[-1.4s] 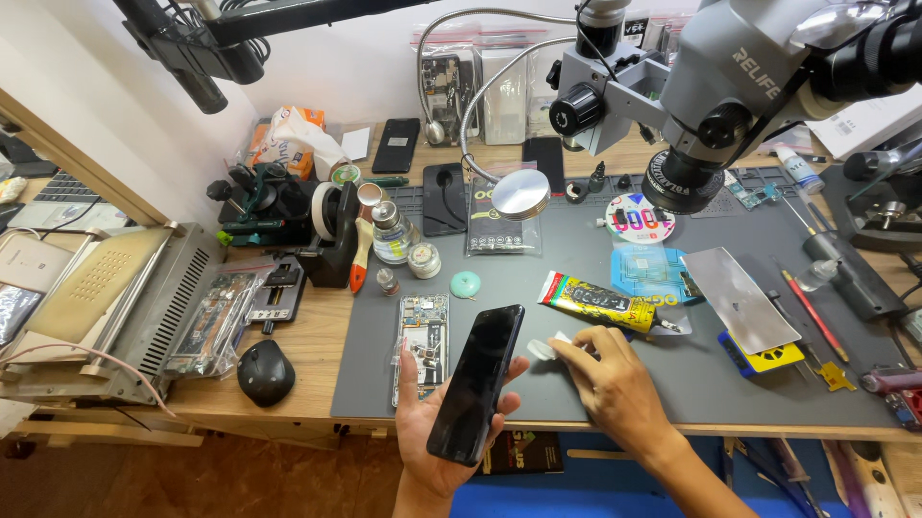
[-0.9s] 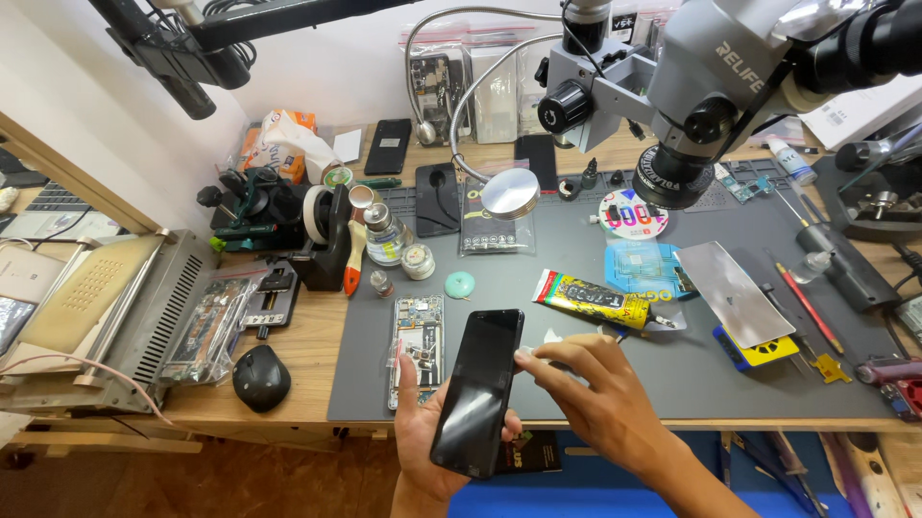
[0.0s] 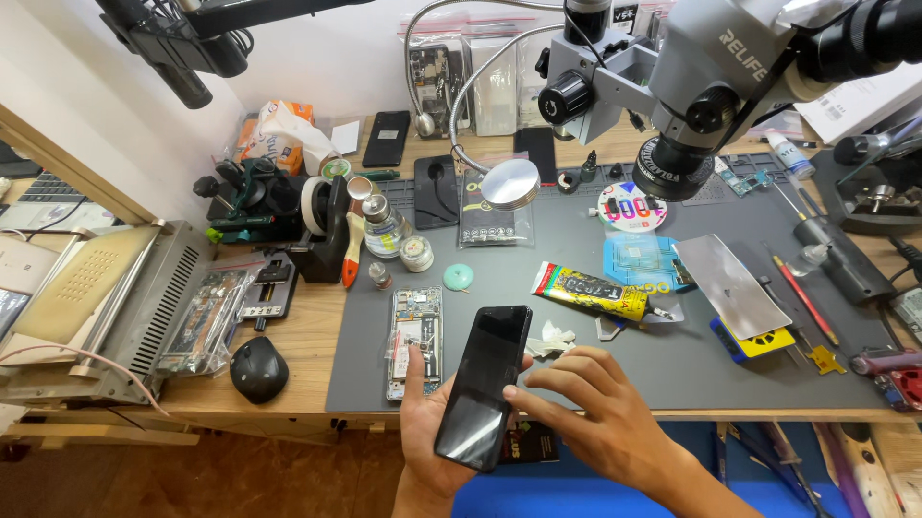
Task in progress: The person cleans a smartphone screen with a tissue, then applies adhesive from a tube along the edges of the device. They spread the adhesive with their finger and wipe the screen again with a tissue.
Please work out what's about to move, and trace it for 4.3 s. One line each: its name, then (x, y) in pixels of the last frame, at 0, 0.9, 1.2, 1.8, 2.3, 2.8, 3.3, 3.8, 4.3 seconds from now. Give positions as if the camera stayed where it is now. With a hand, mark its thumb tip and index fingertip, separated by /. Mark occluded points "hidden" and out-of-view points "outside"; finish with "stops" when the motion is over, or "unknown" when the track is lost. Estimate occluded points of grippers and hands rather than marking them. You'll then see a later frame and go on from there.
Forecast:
black smartphone: (484, 386) (482, 383) (482, 386) (486, 394) (486, 389) (459, 354) (444, 348) (435, 349) (424, 350)
left hand: (411, 348)/(514, 348) (409, 348)/(512, 342) (412, 347)/(510, 349) (415, 348)/(513, 364) (416, 349)/(519, 351) (411, 352)/(463, 314) (409, 357)/(439, 312) (408, 366)/(418, 317) (397, 373)/(415, 311)
right hand: (547, 404)/(510, 390) (533, 391)/(524, 381) (527, 399)/(519, 388) (537, 405)/(523, 404) (546, 409)/(528, 410) (579, 377)/(572, 404) (535, 392)/(521, 362) (507, 426)/(491, 400) (547, 361)/(552, 329)

